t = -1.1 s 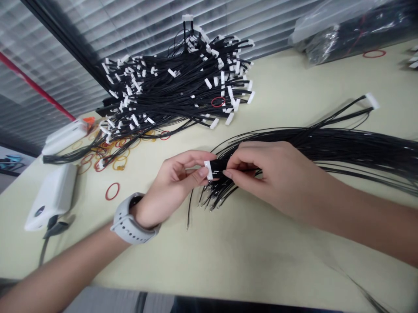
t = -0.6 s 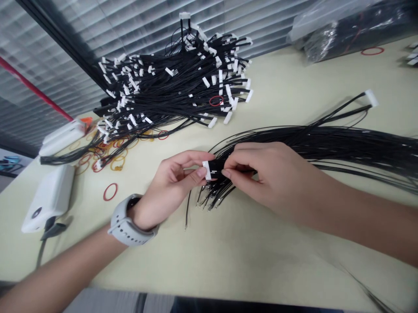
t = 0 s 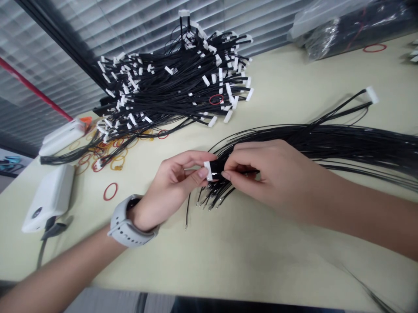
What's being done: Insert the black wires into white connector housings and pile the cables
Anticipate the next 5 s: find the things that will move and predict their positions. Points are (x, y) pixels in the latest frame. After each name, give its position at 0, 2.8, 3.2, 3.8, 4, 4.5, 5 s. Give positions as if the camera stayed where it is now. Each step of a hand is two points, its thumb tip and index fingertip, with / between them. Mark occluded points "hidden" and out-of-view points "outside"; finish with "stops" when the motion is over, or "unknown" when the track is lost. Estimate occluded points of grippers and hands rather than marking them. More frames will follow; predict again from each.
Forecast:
black cable with white connectors: (293, 136) hidden outside hidden hidden hidden hidden
black cable with white connectors: hidden hidden hidden hidden hidden (128, 100) (179, 122)
left hand: (213, 171)/(218, 160) (282, 142)/(279, 123) (283, 148)/(278, 124) (260, 171)/(242, 172) (190, 151)/(190, 153) (74, 85)/(117, 95) (95, 94)/(108, 99)

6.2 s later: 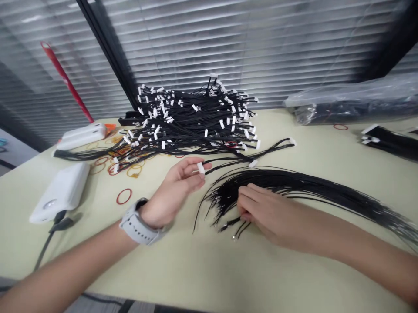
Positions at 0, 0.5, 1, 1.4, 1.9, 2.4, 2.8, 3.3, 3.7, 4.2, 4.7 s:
black cable with white connectors: (247, 159) (254, 163) (257, 165) (259, 165) (259, 167) (268, 172) stops
single black wire: hidden (287, 197) (296, 193) (300, 194) (301, 194) stops
left hand: (207, 175)/(206, 162) (218, 187)/(221, 174) (213, 184)/(217, 174) (214, 181)/(216, 170) (217, 180)/(219, 178) (219, 185)/(227, 182) (221, 186)/(228, 183) (222, 187)/(230, 190) (223, 188)/(231, 188) stops
right hand: (258, 212)/(252, 221) (242, 203)/(236, 208) (245, 191)/(239, 194) (247, 189)/(242, 193) (247, 187)/(243, 192) (250, 188)/(245, 192) (249, 188)/(245, 193) (248, 191)/(244, 197) (248, 189)/(244, 194) (249, 190)/(244, 196) (250, 193)/(244, 197)

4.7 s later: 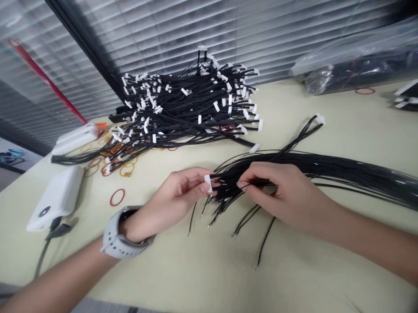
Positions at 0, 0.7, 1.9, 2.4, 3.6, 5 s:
black cable with white connectors: (269, 159) (272, 161) (274, 162) (279, 160) (275, 163) (274, 160)
left hand: (214, 185)/(225, 180) (217, 194)/(227, 188) (220, 197)/(229, 191) (217, 198)/(230, 191) (224, 196)/(232, 190) (221, 189)/(229, 186)
right hand: (249, 185)/(242, 191) (247, 190)/(242, 193) (249, 196)/(243, 204) (250, 198)/(247, 208) (247, 192)/(242, 200) (250, 178)/(250, 187)

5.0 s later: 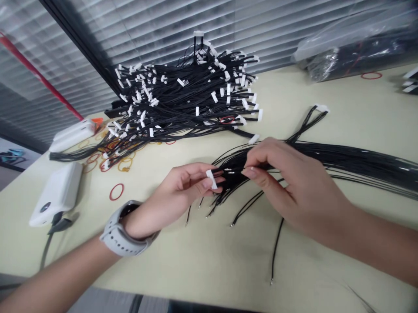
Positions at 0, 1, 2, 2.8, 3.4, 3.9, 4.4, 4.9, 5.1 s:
black cable with white connectors: (273, 150) (274, 154) (273, 154) (274, 153) (281, 149) (270, 146) (271, 145) (273, 147) (273, 150)
single black wire: (320, 176) (315, 179) (314, 181) (312, 181) (314, 182) hidden hidden hidden hidden
single black wire: hidden hidden hidden hidden hidden (311, 179) (315, 180) (319, 181) (320, 183)
left hand: (218, 181)/(226, 177) (220, 194)/(228, 186) (223, 197)/(233, 196) (224, 198)/(238, 196) (224, 197)/(235, 195) (213, 174)/(221, 169) (213, 173)/(217, 168) (216, 179)/(221, 172) (216, 180)/(225, 172)
right hand: (248, 169)/(248, 177) (240, 187)/(244, 196) (239, 190)/(242, 198) (237, 191)/(239, 201) (235, 188)/(234, 197) (249, 216)/(244, 213) (259, 191)/(246, 199) (238, 180)/(245, 188) (239, 181)/(246, 189)

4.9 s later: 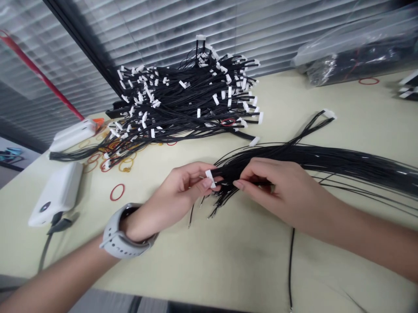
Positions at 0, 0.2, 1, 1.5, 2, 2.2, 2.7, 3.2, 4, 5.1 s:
single black wire: (320, 183) (321, 185) (322, 185) (321, 185) (319, 187) (320, 187) (321, 188) (323, 189) (322, 190) (315, 191)
left hand: (218, 181)/(223, 174) (218, 181)/(227, 174) (218, 183)/(230, 176) (218, 185)/(228, 180) (221, 193)/(230, 188) (222, 195)/(232, 189) (223, 196)/(234, 190) (224, 199)/(232, 193) (226, 200)/(235, 199) (226, 197)/(233, 191)
right hand: (240, 182)/(246, 189) (241, 183)/(248, 191) (243, 181)/(247, 189) (243, 186)/(248, 194) (241, 190)/(244, 198) (241, 191)/(244, 201) (241, 194)/(246, 205) (244, 198)/(248, 210) (241, 199)/(248, 212) (234, 190)/(238, 201)

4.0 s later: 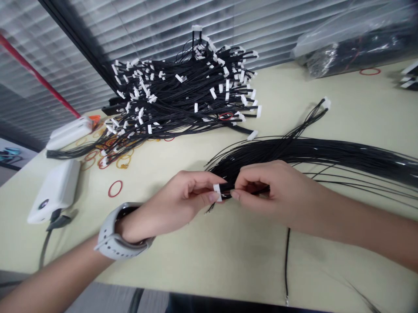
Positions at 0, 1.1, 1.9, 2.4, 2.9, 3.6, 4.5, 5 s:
black cable with white connectors: (276, 148) (276, 147) (268, 145) (264, 143) (265, 143) (266, 142) (269, 145) (265, 148)
single black wire: (317, 175) (317, 175) (317, 175) (302, 175) (307, 174) (323, 175) (318, 171) (334, 174)
left hand: (223, 194)/(232, 192) (223, 191)/(230, 185) (213, 174)/(221, 169) (209, 170)/(217, 166) (208, 169)/(215, 165) (209, 169)/(216, 167) (214, 179)/(224, 173) (213, 176)/(223, 171)
right hand: (238, 192)/(245, 205) (231, 184)/(235, 194) (283, 242)/(277, 248) (245, 196)/(232, 197) (242, 180)/(236, 190) (243, 174)/(251, 182) (239, 173)/(242, 180) (248, 170)/(247, 178)

